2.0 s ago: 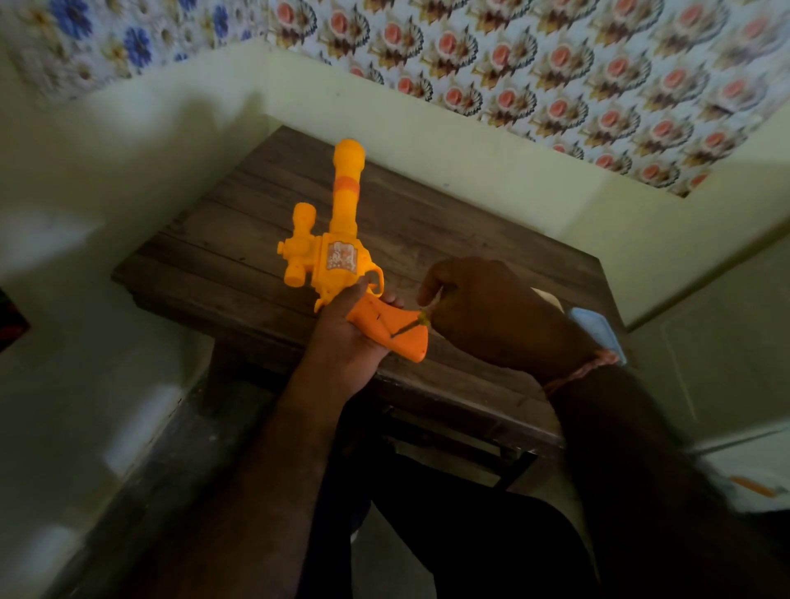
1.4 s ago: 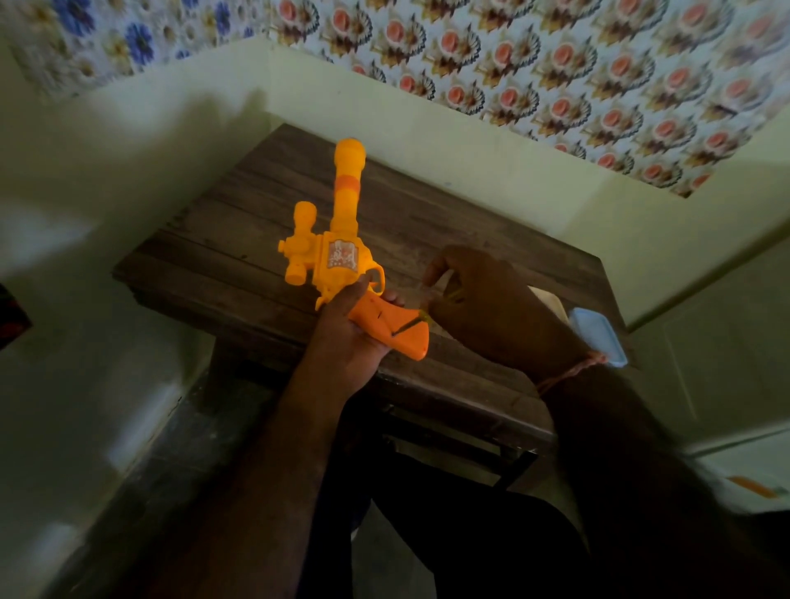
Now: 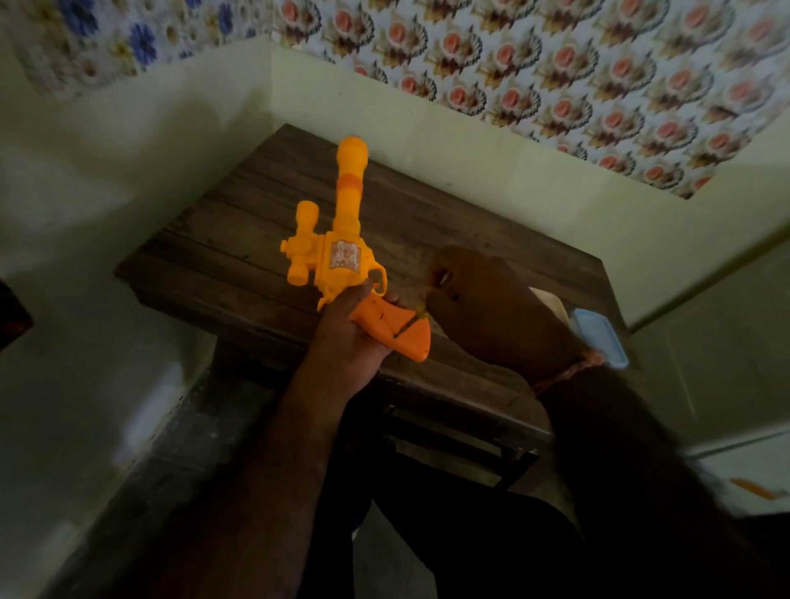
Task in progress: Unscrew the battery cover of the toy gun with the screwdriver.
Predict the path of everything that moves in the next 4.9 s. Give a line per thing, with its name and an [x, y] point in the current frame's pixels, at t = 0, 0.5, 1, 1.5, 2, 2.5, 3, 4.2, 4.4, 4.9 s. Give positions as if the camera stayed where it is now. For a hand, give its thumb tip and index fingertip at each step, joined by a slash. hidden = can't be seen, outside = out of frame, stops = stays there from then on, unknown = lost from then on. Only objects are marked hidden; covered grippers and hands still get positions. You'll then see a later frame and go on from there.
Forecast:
yellow screwdriver: [426, 308] [428, 307] [426, 301] [421, 297] [426, 301] [424, 302] [419, 303] [422, 294] [424, 293] [426, 284]
right hand: [425, 287]/[427, 288] [424, 281]/[425, 281] [429, 296]/[419, 280] [422, 288]/[421, 269] [430, 269]/[431, 275] [426, 278]/[428, 279] [427, 299]/[415, 282] [422, 259]/[418, 259] [427, 264]/[439, 252] [441, 268]/[441, 233]

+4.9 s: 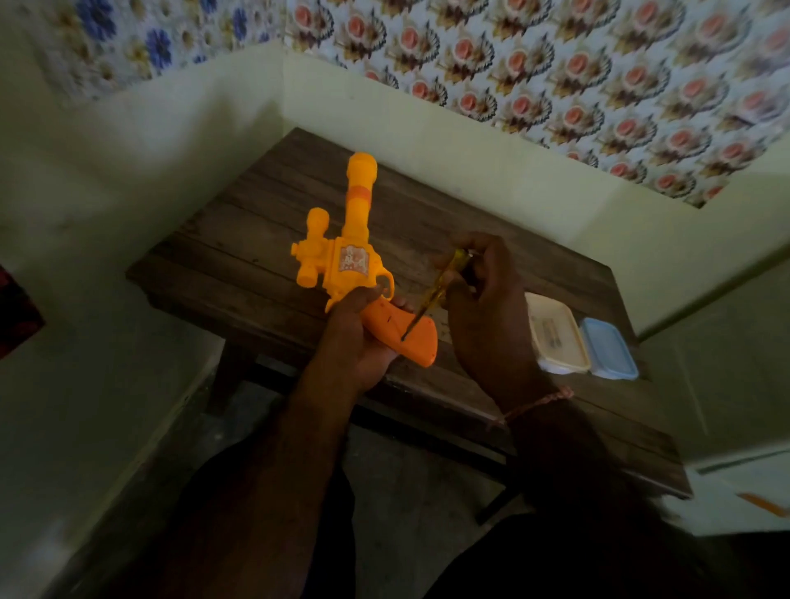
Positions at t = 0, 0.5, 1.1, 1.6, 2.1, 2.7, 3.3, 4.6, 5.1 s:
yellow screwdriver: [437, 293] [441, 297] [447, 305] [441, 294] [433, 294] stops
right hand: [452, 277]/[453, 241] [456, 266]/[472, 249] [468, 274]/[469, 259] [456, 263]/[478, 248] [456, 263]/[467, 242] [444, 265]/[464, 249] [443, 269]/[468, 257] [439, 273]/[458, 246] [434, 270]/[435, 264]

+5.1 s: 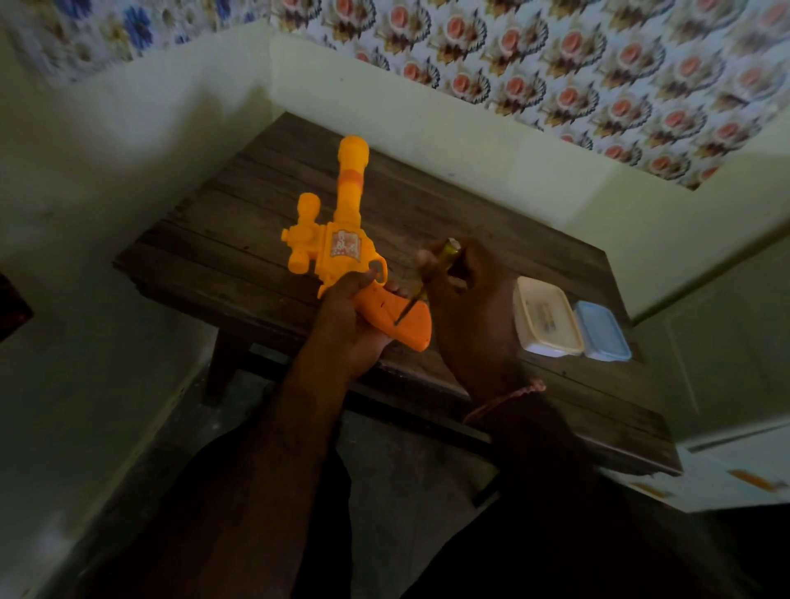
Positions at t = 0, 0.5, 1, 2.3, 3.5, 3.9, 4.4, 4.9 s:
yellow screwdriver: [426, 283] [438, 288] [432, 299] [425, 293] [421, 295] [424, 292] [428, 292] [427, 283]
right hand: [426, 253]/[427, 247] [452, 271]/[451, 257] [433, 285]/[436, 287] [432, 275]/[419, 253] [418, 269]/[425, 268] [420, 266]/[423, 262] [426, 261]/[424, 260] [435, 273]/[430, 251]

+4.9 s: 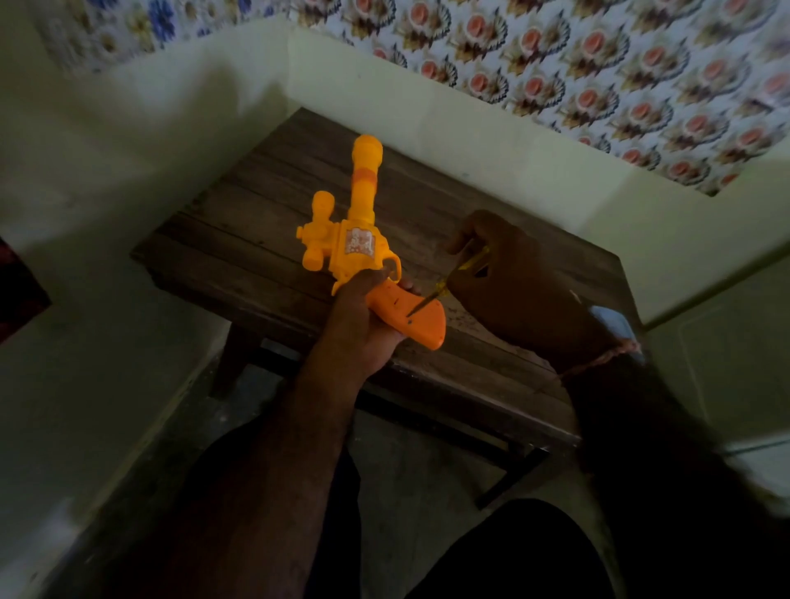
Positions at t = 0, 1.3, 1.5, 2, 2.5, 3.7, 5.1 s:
yellow screwdriver: [444, 284] [443, 291] [445, 288] [443, 295] [440, 297] [442, 291] [493, 272]
right hand: [453, 274]/[449, 252] [446, 280]/[451, 257] [455, 286]/[441, 275] [450, 272]/[440, 264] [447, 267]/[441, 260] [432, 284]/[440, 256] [515, 267]/[504, 259]

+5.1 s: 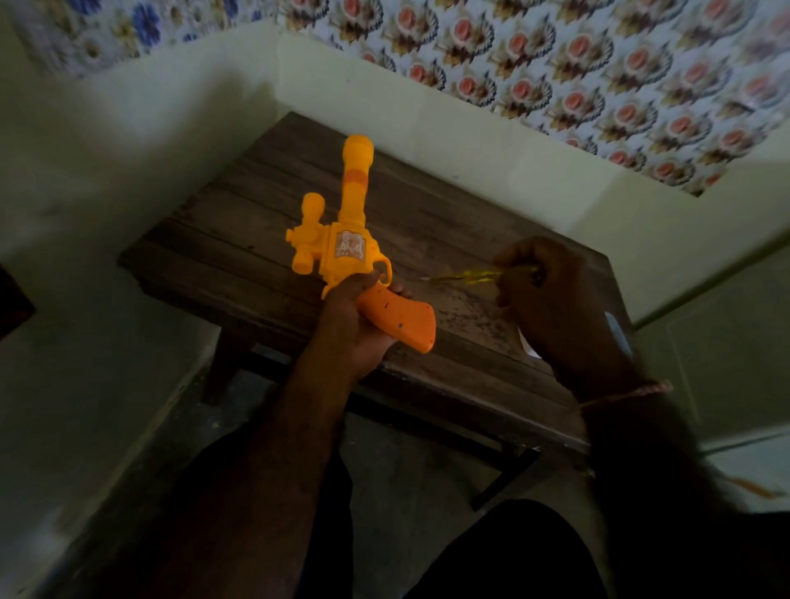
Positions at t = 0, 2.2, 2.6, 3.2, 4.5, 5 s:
yellow and orange toy gun: [349, 246] [408, 232] [412, 231] [380, 199] [350, 197] [347, 198]
yellow screwdriver: [480, 274] [441, 331] stops
orange battery cover: [405, 319] hidden hidden hidden [382, 291] [380, 289]
left hand: [384, 276]/[390, 271] [436, 290]/[385, 270] [437, 289]/[385, 263] [397, 211]/[399, 242] [365, 239]/[373, 230] [362, 244]/[371, 230]

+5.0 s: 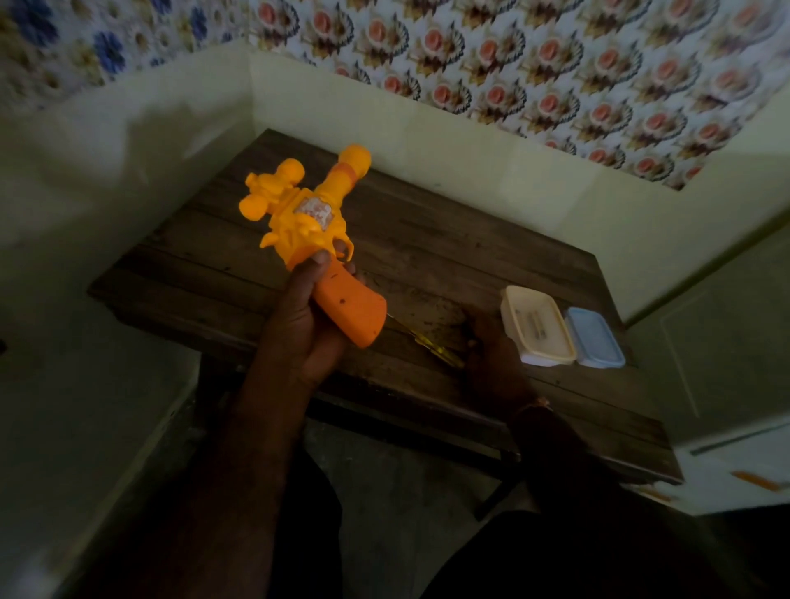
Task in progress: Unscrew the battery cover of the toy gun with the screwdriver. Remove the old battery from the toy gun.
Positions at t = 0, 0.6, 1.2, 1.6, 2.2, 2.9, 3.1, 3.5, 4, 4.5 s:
yellow and orange toy gun: [314, 215] [302, 226] [303, 237] [315, 236] [304, 246] [260, 237] [222, 233] [238, 226] [241, 223] [259, 215]
orange battery cover: [354, 306] [352, 317] [363, 321] [361, 315] [357, 312] [361, 309] [420, 294] [383, 288] [353, 278] [353, 278]
left hand: [329, 262]/[344, 246] [337, 291]/[342, 262] [347, 294]/[350, 282] [365, 281]/[380, 277] [348, 275]/[365, 272] [309, 266]/[317, 255] [275, 258]/[284, 246] [290, 250]/[296, 241] [284, 248]/[297, 238] [262, 232]/[309, 244]
right hand: [470, 345]/[466, 306] [489, 333]/[489, 308] [393, 342]/[419, 289] [372, 343]/[377, 296] [367, 347]/[373, 301] [353, 337]/[351, 308] [426, 297]/[431, 277] [385, 278]/[401, 288] [359, 277]/[369, 279] [424, 375]/[430, 344]

